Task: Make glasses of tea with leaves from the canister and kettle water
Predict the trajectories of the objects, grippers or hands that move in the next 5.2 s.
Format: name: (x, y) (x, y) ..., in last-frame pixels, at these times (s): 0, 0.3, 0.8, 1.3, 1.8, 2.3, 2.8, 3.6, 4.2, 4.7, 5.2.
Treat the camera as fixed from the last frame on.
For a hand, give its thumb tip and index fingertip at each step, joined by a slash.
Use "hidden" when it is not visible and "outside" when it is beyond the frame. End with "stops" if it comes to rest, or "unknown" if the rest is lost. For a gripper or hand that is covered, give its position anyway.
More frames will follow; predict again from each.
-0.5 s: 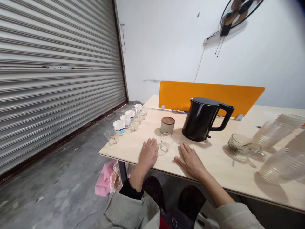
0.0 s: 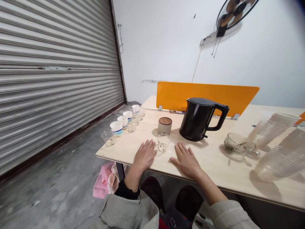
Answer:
clear plastic cup: (163, 142) (163, 142) (163, 142) (163, 142) (163, 142) (163, 142) (163, 142) (163, 142) (167, 145) (172, 145) (151, 133)

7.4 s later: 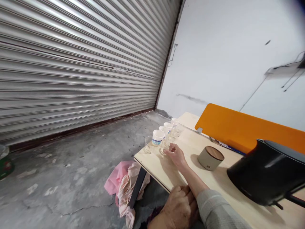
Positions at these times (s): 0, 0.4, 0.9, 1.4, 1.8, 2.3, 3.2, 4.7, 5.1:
clear plastic cup: hidden hidden hidden hidden outside outside (227, 190) (208, 183) (208, 183)
left hand: (203, 213)/(200, 207) (203, 214)/(201, 208) (199, 211)/(200, 200) (197, 215)/(201, 204) (197, 218)/(200, 204) (198, 219)/(201, 205) (198, 212)/(202, 202) (176, 170)/(175, 161) (174, 167)/(172, 157)
right hand: (164, 150)/(169, 148) (164, 149)/(168, 148) (177, 157)/(181, 149) outside outside unknown

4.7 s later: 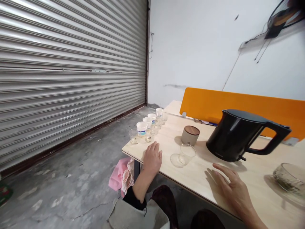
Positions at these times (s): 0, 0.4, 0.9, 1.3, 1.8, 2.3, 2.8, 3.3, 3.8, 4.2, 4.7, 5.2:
clear plastic cup: (186, 155) (186, 155) (186, 155) (186, 155) (186, 155) (187, 153) (188, 151) (188, 148) stops
beige tea canister: (190, 137) (190, 137) (190, 137) (190, 137) (189, 137) (189, 136) (193, 136) (215, 143) (189, 169) (187, 167) (185, 168) (188, 167)
round wooden lid: (192, 130) (192, 130) (192, 130) (192, 130) (192, 131) (191, 131) (195, 131) (221, 138) (193, 162) (191, 161) (190, 163) (208, 156)
left hand: (160, 151)/(159, 144) (158, 149)/(157, 142) (169, 156)/(170, 151) (169, 157)/(171, 151) (183, 165)/(176, 147) unknown
right hand: (216, 172)/(213, 166) (216, 172)/(213, 167) (213, 162)/(211, 158) (205, 148)/(205, 142) (189, 134)/(196, 126) (187, 133)/(194, 126) (191, 132)/(198, 125) (214, 140)/(223, 130) (190, 166)/(197, 153) (184, 167)/(194, 151) (184, 165)/(192, 153) (204, 159)/(208, 148)

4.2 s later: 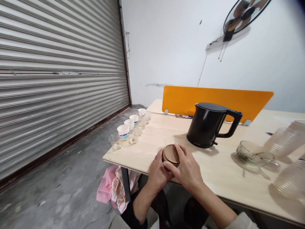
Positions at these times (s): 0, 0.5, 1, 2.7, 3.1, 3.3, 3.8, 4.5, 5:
round wooden lid: (172, 155) (172, 156) (184, 147) (215, 159) stops
long gold spoon: (258, 153) (258, 153) (258, 153) hidden (190, 159) (181, 158) (182, 157) (180, 156) (182, 152)
right hand: (166, 161)/(174, 145) (166, 160)/(172, 146) (181, 150)/(184, 140) unknown

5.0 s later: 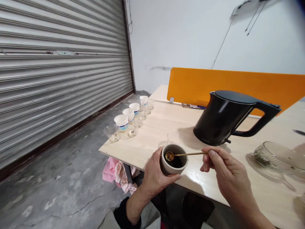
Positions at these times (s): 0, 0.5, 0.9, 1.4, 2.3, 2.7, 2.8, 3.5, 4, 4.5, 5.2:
round wooden lid: (243, 180) (243, 180) (243, 180) (243, 180) (243, 180) (243, 180) (243, 180) (243, 180) (234, 178) (171, 173) (174, 169)
long gold spoon: (189, 154) (201, 137) (191, 140) (192, 140) (192, 139) (286, 150) outside (292, 163) stops
left hand: (179, 175)/(165, 147) (178, 175)/(165, 146) (179, 175)/(165, 146) (178, 175)/(166, 147) (178, 174)/(165, 147) (175, 173)/(164, 148) (175, 173)/(164, 149) (176, 174)/(164, 148) (178, 176)/(166, 148) (180, 178)/(168, 150) (181, 185)/(167, 148)
right hand: (209, 150)/(204, 150) (227, 147)/(219, 142) (206, 149)/(200, 143) (206, 150)/(200, 143) (206, 150)/(201, 144) outside outside (276, 177)/(297, 168) (221, 169)/(226, 156) (169, 166)/(170, 146) (172, 168)/(173, 146)

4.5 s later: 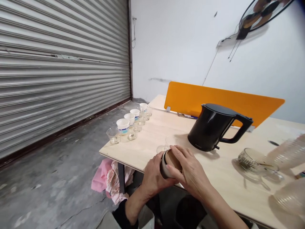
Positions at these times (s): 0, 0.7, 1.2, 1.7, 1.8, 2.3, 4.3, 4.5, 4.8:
beige tea canister: (169, 165) (170, 165) (187, 129) (173, 128) stops
round wooden lid: (173, 161) (174, 161) (190, 122) (173, 122) (173, 122) (173, 123) (176, 124) stops
black electric kettle: (212, 127) (212, 127) (212, 127) (212, 127) (212, 127) (212, 127) (224, 156) (224, 165) (226, 166)
left hand: (176, 177)/(166, 152) (177, 183)/(165, 150) (154, 156)/(155, 148) (155, 156)/(155, 150) (155, 156)/(155, 149) (156, 157)/(155, 150) (199, 171)/(187, 148) (207, 171)/(203, 153) (202, 172)/(205, 161)
right hand: (168, 164)/(168, 147) (170, 167)/(170, 148) (185, 124)/(191, 114) (171, 123)/(174, 117) (170, 124)/(173, 118) (170, 127)/(172, 119) (266, 141)/(271, 150) (260, 138)/(270, 147) (229, 126)/(244, 133)

